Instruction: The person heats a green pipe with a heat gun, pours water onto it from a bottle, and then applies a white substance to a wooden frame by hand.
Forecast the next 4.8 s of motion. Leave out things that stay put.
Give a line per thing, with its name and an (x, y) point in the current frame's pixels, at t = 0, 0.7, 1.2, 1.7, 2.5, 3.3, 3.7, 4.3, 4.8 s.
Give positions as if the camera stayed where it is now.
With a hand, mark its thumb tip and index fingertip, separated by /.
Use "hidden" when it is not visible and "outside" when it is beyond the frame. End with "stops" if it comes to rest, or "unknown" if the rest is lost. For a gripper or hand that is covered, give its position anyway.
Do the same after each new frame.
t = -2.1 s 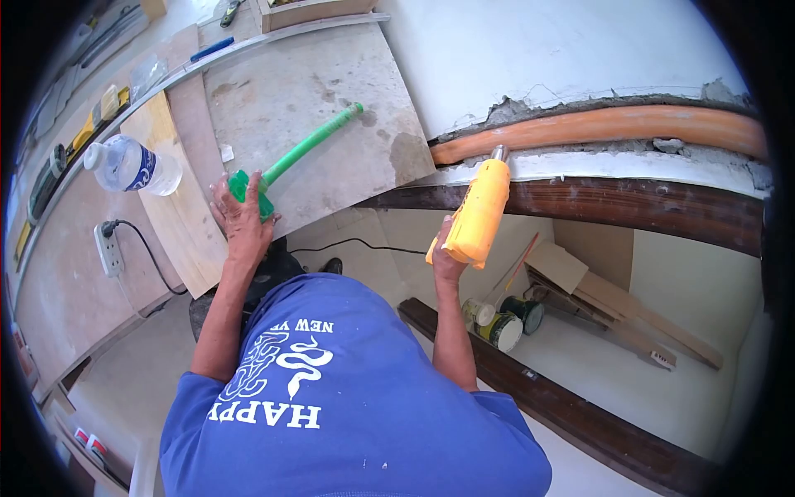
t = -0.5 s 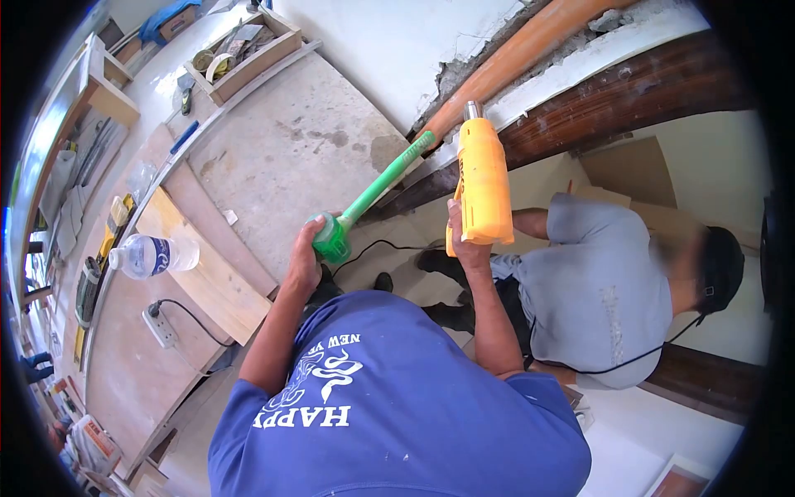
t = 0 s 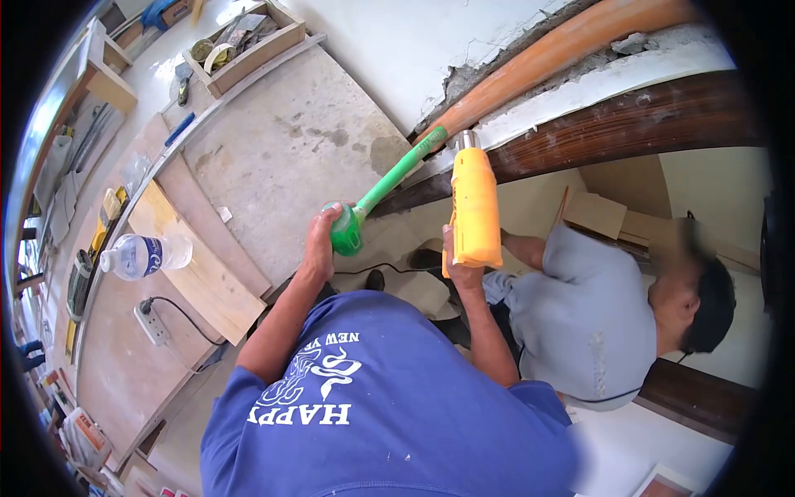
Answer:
green pipe with junction box: (381, 189) (364, 195) (374, 183) (364, 189) (390, 204) (381, 199) (386, 201) (404, 169) (379, 197)
orange heat gun: (473, 207) (453, 204) (444, 198) (414, 210) (458, 224) (444, 220) (440, 217) (369, 203) (245, 190)
left hand: (336, 208)/(352, 206) (324, 214)/(341, 210) (337, 197)/(351, 196) (321, 205)/(339, 204) (345, 231)/(361, 226) (336, 227)/(352, 221) (341, 227)/(356, 222) (346, 226)/(360, 220) (343, 218)/(356, 209)
right hand: (445, 232)/(449, 226) (422, 225)/(429, 226) (419, 225)/(426, 218) (392, 243)/(410, 227) (432, 255)/(446, 240) (421, 249)/(442, 238) (417, 246)/(439, 236) (365, 250)/(379, 217) (263, 236)/(257, 190)

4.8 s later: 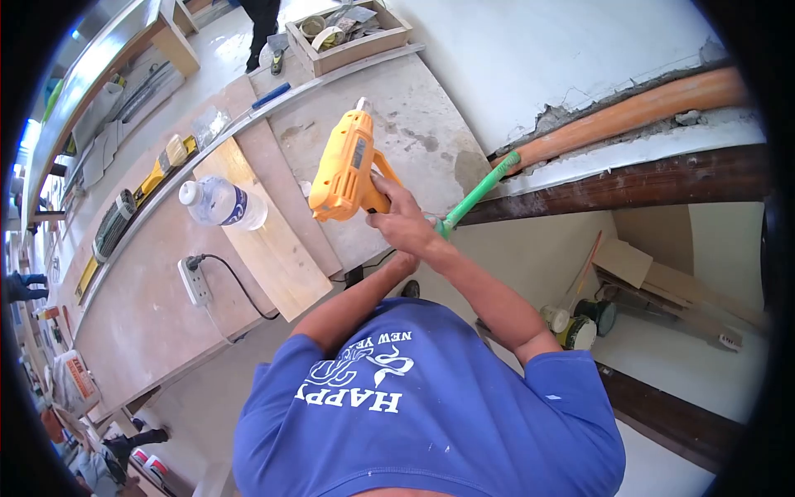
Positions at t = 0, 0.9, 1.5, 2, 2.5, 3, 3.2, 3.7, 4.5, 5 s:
green pipe with junction box: (465, 205) (458, 201) (410, 213) (336, 264) (296, 288) (246, 338) (281, 291) (474, 196) (470, 186) (474, 194)
orange heat gun: (349, 168) (339, 186) stops
clear water bottle with blue label: (224, 204) (224, 204) (217, 197) (421, 149) (551, 241) (558, 262) (552, 263) (556, 276) (530, 229) (527, 223)
left hand: (430, 217)/(439, 212) (414, 202)/(439, 208) (355, 240)/(387, 242) (294, 261)/(318, 259) (235, 309)/(250, 306) (178, 388)/(199, 369) (188, 372)/(227, 339) (434, 183)/(434, 191) (433, 181)/(432, 191) (448, 200)/(445, 208)
right hand: (368, 214)/(369, 170) (253, 245)/(269, 168) (222, 215)/(237, 188) (386, 200)/(417, 145) (526, 254)/(547, 228) (538, 274)/(551, 254) (535, 275)/(551, 251) (538, 288)/(556, 268) (521, 230)/(531, 221) (522, 220)/(525, 212)

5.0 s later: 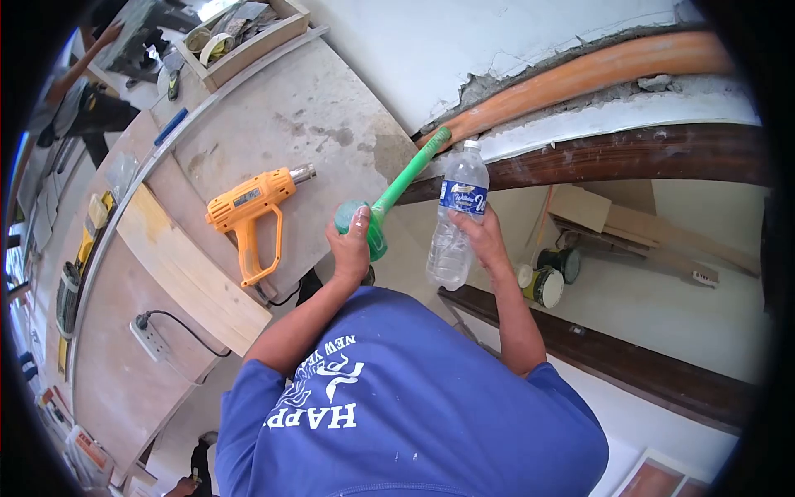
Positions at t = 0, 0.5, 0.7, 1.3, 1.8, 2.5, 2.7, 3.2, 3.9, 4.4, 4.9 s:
clear water bottle with blue label: (460, 214) (451, 215) (452, 217) (445, 234) (443, 235) (459, 240) (453, 241) (450, 246) (456, 234) stops
left hand: (363, 209)/(363, 216) (359, 206)/(358, 214) (358, 208)/(357, 214) (337, 203)/(345, 212) (339, 208)/(346, 213) (351, 210)/(358, 216) (349, 212)/(356, 217) (350, 217)/(357, 222) (339, 205)/(348, 210) (343, 209)/(351, 215) (330, 198)/(344, 206)
right hand: (453, 213)/(458, 200) (448, 205)/(442, 206) (448, 206)/(443, 207) (440, 227)/(435, 225) (440, 232)/(432, 228) (457, 234)/(449, 230) (451, 235)/(443, 231) (449, 241)/(441, 236) (456, 228)/(447, 226) (454, 225)/(445, 223) (449, 229)/(441, 227)

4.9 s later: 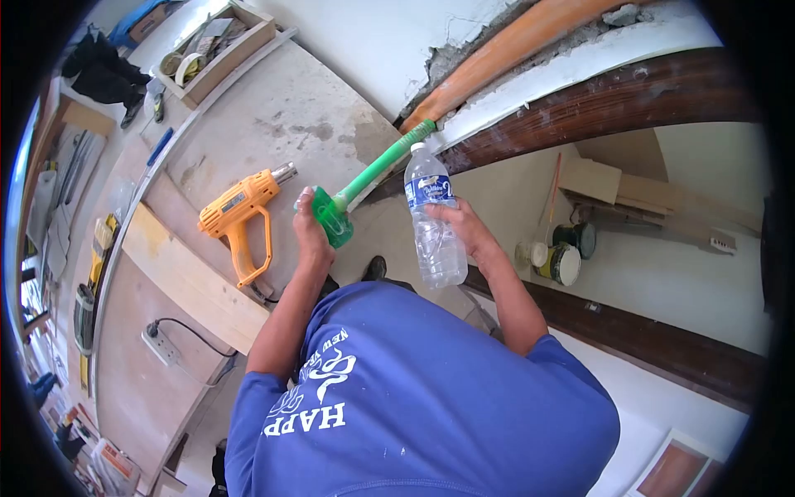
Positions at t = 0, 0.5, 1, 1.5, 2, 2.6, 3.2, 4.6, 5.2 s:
green pipe with junction box: (363, 181) (370, 186) (364, 178) (364, 178) (360, 185) (186, 319) (180, 293) (182, 302) (182, 302)
clear water bottle with blue label: (432, 215) (437, 216) (432, 223) (456, 246) (455, 253) (361, 276) (185, 263) (174, 174) (174, 174)
left hand: (305, 193)/(323, 199) (318, 205)/(333, 209) (315, 203)/(329, 207) (317, 207)/(331, 210) (324, 227)/(344, 224) (221, 389)/(219, 371) (229, 316)/(200, 320) (260, 280)/(250, 275) (489, 181)/(458, 153)
right hand: (430, 209)/(423, 208) (433, 209)/(427, 208) (426, 218)/(421, 213) (444, 270)/(460, 239) (447, 277)/(464, 246) (378, 298)/(386, 261) (192, 301)/(192, 256) (213, 194)/(214, 145) (603, 152)/(629, 153)

